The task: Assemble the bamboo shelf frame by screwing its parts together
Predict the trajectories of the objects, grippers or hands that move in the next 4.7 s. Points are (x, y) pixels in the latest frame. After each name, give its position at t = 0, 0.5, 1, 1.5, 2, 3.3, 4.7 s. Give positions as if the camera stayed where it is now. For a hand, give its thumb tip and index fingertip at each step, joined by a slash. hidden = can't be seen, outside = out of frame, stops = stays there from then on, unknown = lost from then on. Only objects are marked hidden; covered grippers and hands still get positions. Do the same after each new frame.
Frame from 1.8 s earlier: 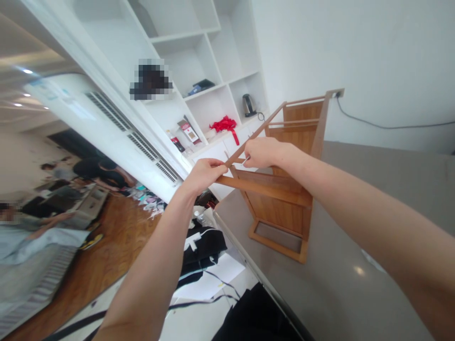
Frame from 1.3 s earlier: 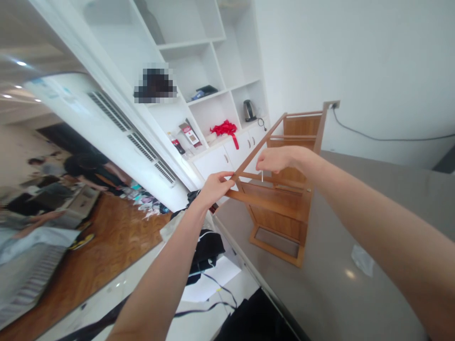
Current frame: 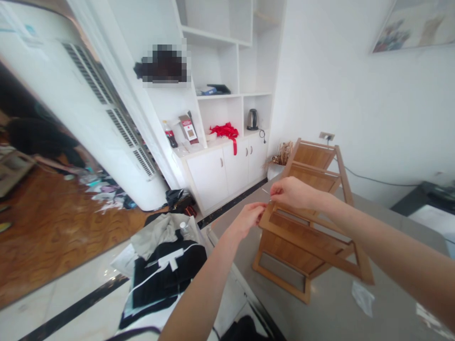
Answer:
bamboo shelf frame: (306, 214) (305, 211) (304, 213) (308, 216) hidden (311, 216) (314, 219)
silver hex key: (265, 191) (263, 196) (258, 199) (265, 196) (271, 198) (270, 198) hidden
left hand: (267, 211)/(271, 209) (263, 199)/(266, 201) (258, 193)/(261, 200) (269, 190)/(265, 196) (273, 192)/(269, 196) (272, 194)/(270, 195) (271, 192)/(273, 189)

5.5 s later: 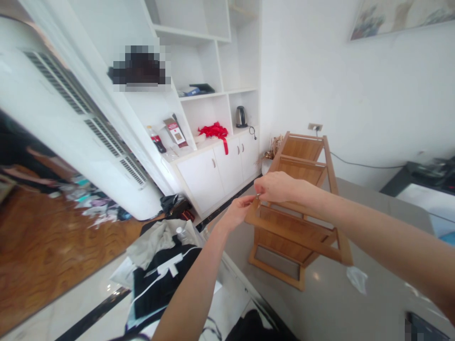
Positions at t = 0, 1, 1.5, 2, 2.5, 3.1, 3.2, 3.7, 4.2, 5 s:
silver hex key: (257, 196) (254, 196) (253, 200) (252, 194) (252, 188) (252, 199) (249, 195) (258, 195) (252, 187) hidden
left hand: (260, 206)/(263, 201) (250, 197)/(252, 202) (251, 205)/(250, 209) (259, 189)/(261, 187) (252, 189)/(252, 194) (248, 204)/(247, 209) (247, 199)/(245, 202) (263, 188)/(261, 187) (251, 194)/(250, 200) (255, 207)/(257, 216)

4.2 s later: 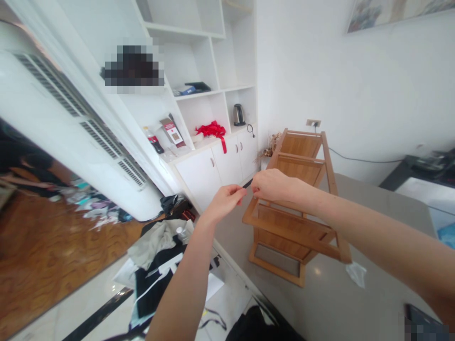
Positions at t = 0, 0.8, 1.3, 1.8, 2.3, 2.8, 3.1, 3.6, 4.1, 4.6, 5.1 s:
silver hex key: (248, 187) hidden hidden (266, 202) (267, 200) (265, 204) (261, 205) (255, 202) (253, 201) (251, 198) (267, 192)
left hand: (247, 193)/(247, 199) (252, 206)/(255, 215) (254, 209)/(257, 217) (269, 208)/(257, 202) (278, 206)/(261, 201) (271, 207)/(260, 204) (267, 209)/(261, 208) (252, 212)/(261, 213) (251, 210)/(261, 200) (258, 212)/(262, 199) (265, 201)/(270, 206)

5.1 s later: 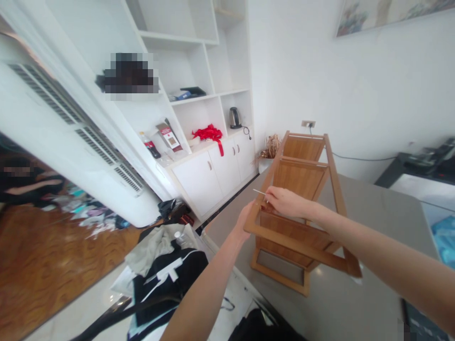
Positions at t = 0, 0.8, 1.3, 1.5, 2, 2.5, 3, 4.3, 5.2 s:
silver hex key: (259, 192) (328, 206) (361, 234) (360, 232) (362, 237) (363, 225) (366, 217) (378, 251) (369, 250)
left hand: (258, 202)/(264, 206) (327, 221)/(326, 225) (384, 270)/(348, 271) (384, 270)/(350, 270) (365, 245)/(347, 254) (358, 217)/(349, 225) (362, 219)/(359, 223) (392, 264)/(371, 263) (379, 263)/(357, 266)
right hand: (267, 195)/(269, 202) (347, 215)/(344, 221) (381, 238)/(374, 241) (379, 237)/(372, 240) (373, 235)/(374, 243) (385, 230)/(363, 228) (385, 233)/(373, 231) (364, 232)/(338, 221) (362, 228)/(339, 223)

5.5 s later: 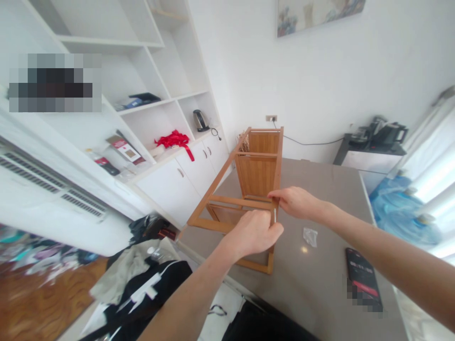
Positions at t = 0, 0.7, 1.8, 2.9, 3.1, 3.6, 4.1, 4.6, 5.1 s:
bamboo shelf frame: (252, 193) (251, 193) (240, 189) (242, 195) (243, 195) (242, 196) (244, 199) (247, 199) (241, 195)
silver hex key: (275, 215) (270, 212) (256, 214) (264, 215) (266, 213) (284, 175) (273, 171) (264, 157) (266, 153)
left hand: (274, 225)/(269, 236) (269, 218)/(262, 235) (252, 204)/(248, 209) (255, 204)/(256, 207) (256, 204)/(257, 206) (240, 192)/(243, 186) (217, 189)/(218, 191) (216, 186)/(217, 184) (243, 190)/(246, 190)
right hand: (283, 201)/(269, 200) (283, 202)/(269, 198) (262, 214)/(264, 216) (273, 210)/(267, 212) (276, 207)/(271, 210) (286, 187)/(285, 189) (271, 179)/(270, 182) (268, 164)/(269, 169) (265, 153)/(267, 156)

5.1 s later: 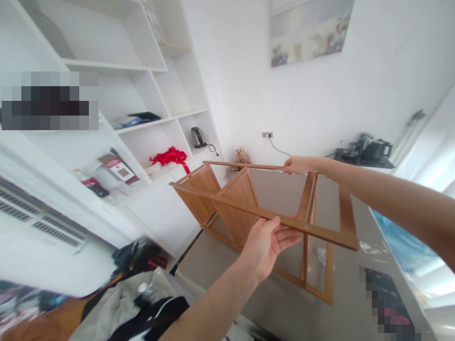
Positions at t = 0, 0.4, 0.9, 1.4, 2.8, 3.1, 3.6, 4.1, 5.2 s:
bamboo shelf frame: (259, 218) (253, 207) (259, 207) stops
silver hex key: (288, 174) (290, 171) (292, 167) (286, 192) (264, 191) (264, 189) (290, 190) (345, 248) hidden
small clear plastic bag: (322, 257) (322, 257) (322, 257) (322, 257) (322, 257) (322, 257) (322, 257) (322, 257) (334, 265)
left hand: (281, 218)/(283, 217) (304, 194)/(306, 194) (325, 195)/(326, 194) (266, 210)/(269, 210) (240, 271)/(242, 266) (241, 267)/(243, 268) (270, 259)/(274, 260) (317, 257)/(320, 258) (328, 254)/(331, 255)
right hand: (284, 174)/(286, 176) (280, 163)/(280, 164) (302, 171)/(299, 172) (294, 195)/(294, 198) (269, 196)/(271, 201) (269, 195)/(271, 199) (294, 197)/(294, 201) (345, 252)/(345, 257) (345, 266)/(345, 273)

